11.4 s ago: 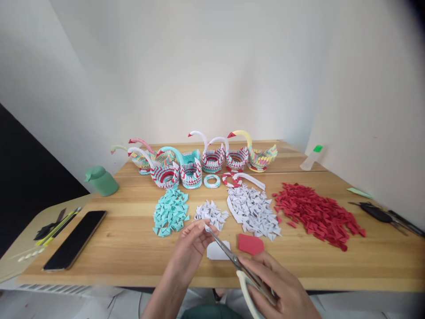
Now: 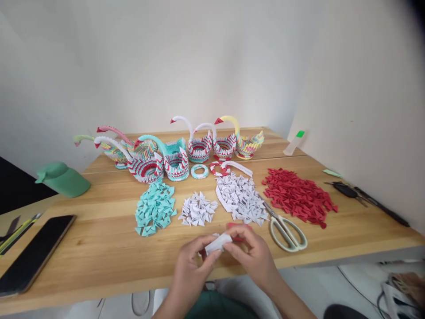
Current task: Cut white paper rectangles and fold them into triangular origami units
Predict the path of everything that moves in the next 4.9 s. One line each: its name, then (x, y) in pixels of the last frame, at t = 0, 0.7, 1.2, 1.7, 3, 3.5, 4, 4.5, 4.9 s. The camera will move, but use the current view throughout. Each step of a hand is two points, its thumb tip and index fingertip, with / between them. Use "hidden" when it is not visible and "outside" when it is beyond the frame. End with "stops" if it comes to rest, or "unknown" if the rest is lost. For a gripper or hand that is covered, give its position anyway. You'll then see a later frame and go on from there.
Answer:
white paper rectangle: (218, 244) (214, 246) (213, 243) (213, 242) (212, 239) (215, 251) stops
left hand: (217, 252)/(221, 246) (214, 246)/(217, 256) (223, 245)/(220, 252) (218, 241)/(215, 254) (211, 237)/(209, 252) (215, 247)/(212, 260) (213, 255)/(213, 272) (216, 254)/(217, 260) (215, 254)/(214, 264)
right hand: (226, 242)/(225, 236) (223, 239)/(224, 245) (225, 237)/(226, 244) (223, 238)/(224, 246) (219, 242)/(226, 255) (230, 251)/(218, 254) (221, 250)/(218, 255) (219, 247)/(215, 249) (220, 250)/(217, 254)

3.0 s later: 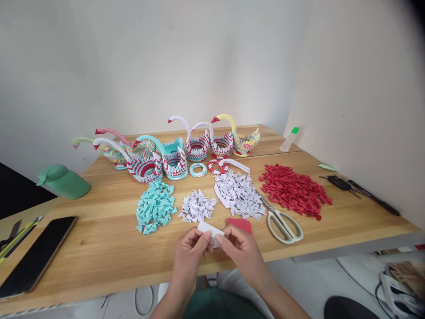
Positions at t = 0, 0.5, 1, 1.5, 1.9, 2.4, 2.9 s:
white paper rectangle: (211, 232) (213, 242) (213, 242) (214, 242) (214, 244) (222, 254) (222, 262)
left hand: (210, 230)/(208, 244) (214, 239)/(212, 252) (213, 247)/(213, 263) (215, 246)/(216, 252) (214, 246)/(213, 256) (219, 254)/(220, 262) (218, 266)/(217, 281)
right hand: (218, 234)/(225, 247) (228, 242)/(216, 245) (220, 242)/(217, 246) (217, 239)/(214, 241) (219, 242)/(216, 246) (226, 246)/(225, 255) (223, 253)/(224, 257)

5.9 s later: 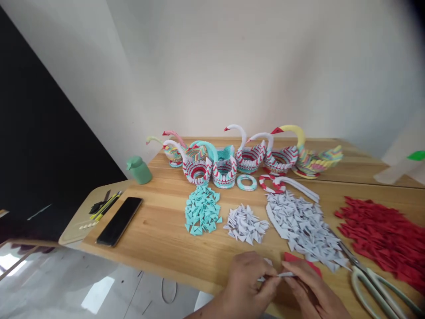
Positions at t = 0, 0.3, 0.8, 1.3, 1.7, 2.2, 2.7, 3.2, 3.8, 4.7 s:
white paper rectangle: (282, 276) (277, 277) (255, 275) (268, 300) (260, 289) (264, 305) (263, 302) (275, 268) (274, 254) (262, 252)
left hand: (276, 277)/(280, 289) (272, 274)/(274, 287) (243, 272)/(244, 285) (255, 294)/(252, 306) (250, 285)/(247, 299) (255, 295)/(250, 309) (256, 296)/(250, 308) (273, 266)/(269, 274) (273, 255)/(266, 251) (258, 252)/(260, 267)
right hand: (287, 280)/(277, 267) (283, 283)/(272, 265) (275, 278)/(265, 260) (274, 280)/(266, 262) (282, 283)/(271, 265) (267, 292)/(268, 308) (266, 297)/(263, 305) (283, 268)/(275, 265) (287, 260)/(277, 263) (275, 255)/(272, 258)

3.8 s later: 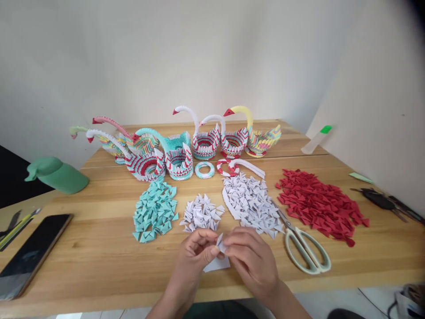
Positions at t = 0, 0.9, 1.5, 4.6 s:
white paper rectangle: (221, 244) (212, 242) stops
left hand: (219, 246)/(216, 240) (208, 243)/(212, 257) (212, 248)/(215, 266) (213, 246)/(212, 262)
right hand: (232, 247)/(223, 254) (223, 243)/(220, 247) (222, 242)/(227, 250) unknown

